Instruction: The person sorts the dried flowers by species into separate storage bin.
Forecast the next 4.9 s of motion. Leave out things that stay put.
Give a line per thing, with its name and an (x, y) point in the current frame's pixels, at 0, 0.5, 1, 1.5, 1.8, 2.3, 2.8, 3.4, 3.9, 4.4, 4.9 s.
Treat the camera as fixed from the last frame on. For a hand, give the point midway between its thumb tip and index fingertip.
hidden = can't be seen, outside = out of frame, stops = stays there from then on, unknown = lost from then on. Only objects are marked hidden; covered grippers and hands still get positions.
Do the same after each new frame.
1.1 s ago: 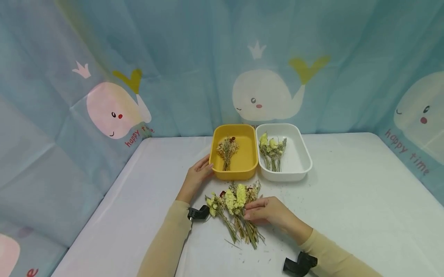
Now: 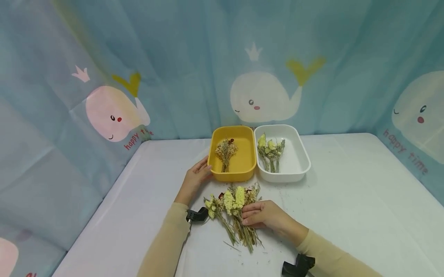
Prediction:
large yellow dried flower bunch: (237, 209) (240, 203) (246, 194) (258, 181) (265, 173) (269, 157) (272, 149) (275, 146) (274, 149) stops
right hand: (238, 218) (241, 213) (246, 201) (258, 188) (264, 179) (267, 162) (271, 151) (273, 147) (272, 151) stops

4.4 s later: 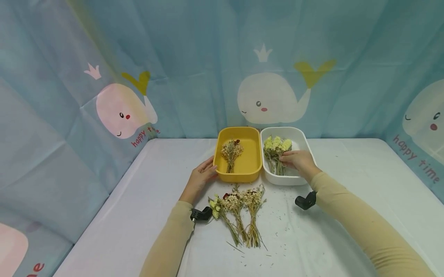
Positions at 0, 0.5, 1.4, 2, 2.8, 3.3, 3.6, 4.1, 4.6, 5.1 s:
small yellow dried flower bunch: (221, 212) (221, 212) (221, 212) (221, 212) (221, 212) (221, 212) (222, 212) (222, 212) (225, 205) (236, 194)
right hand: (278, 156) (281, 154) (267, 167) (250, 184) (226, 212) (220, 217) (219, 219) (218, 220) (223, 211) (236, 197)

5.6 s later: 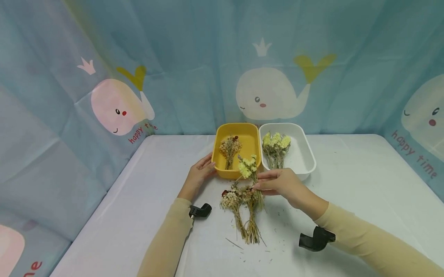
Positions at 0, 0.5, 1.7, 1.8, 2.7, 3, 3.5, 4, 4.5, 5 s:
small yellow dried flower bunch: (252, 177) (266, 166) (284, 151) (285, 149) (285, 148) (284, 149) (283, 150) (285, 151) (292, 152) (294, 157)
right hand: (252, 181) (265, 170) (284, 153) (285, 151) (286, 150) (285, 152) (283, 154) (285, 154) (288, 151) (280, 165)

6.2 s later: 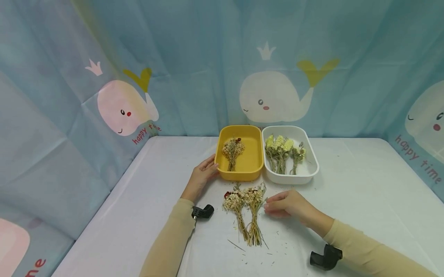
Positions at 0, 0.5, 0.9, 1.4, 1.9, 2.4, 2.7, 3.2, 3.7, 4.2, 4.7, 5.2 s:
cream dried flower bunch: (255, 208) (255, 208) (254, 208) (252, 208) (251, 207) (250, 206) (253, 208) (255, 213) (260, 209) (257, 194) (254, 174) (250, 158)
right hand: (261, 208) (254, 216) (250, 217) (246, 217) (244, 216) (244, 215) (249, 215) (250, 220) (255, 217) (253, 202) (250, 181) (245, 165)

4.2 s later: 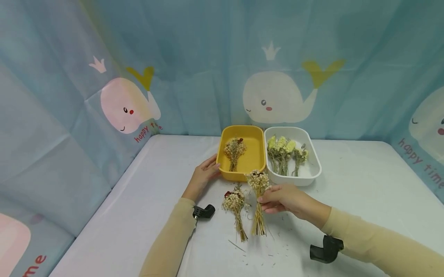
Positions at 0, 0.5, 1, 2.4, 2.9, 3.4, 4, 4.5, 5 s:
cream dried flower bunch: (259, 195) (255, 175) (252, 159) (241, 148) (237, 150) (238, 152) stops
right hand: (254, 202) (252, 181) (248, 166) (237, 150) (233, 154) (234, 154) (237, 156) (237, 167) (239, 190)

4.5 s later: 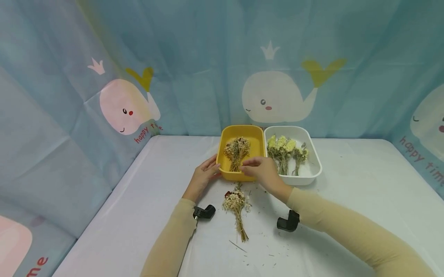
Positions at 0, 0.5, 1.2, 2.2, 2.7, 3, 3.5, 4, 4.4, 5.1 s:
cream dried flower bunch with red bloom: (237, 210) (237, 210) (237, 210) (236, 211) (235, 210) (239, 210) (243, 212) (244, 205) (242, 196) (238, 174)
right hand: (237, 167) (239, 190) (239, 214) (232, 225) (232, 223) (237, 223) (241, 225) (244, 220) (242, 210) (236, 185)

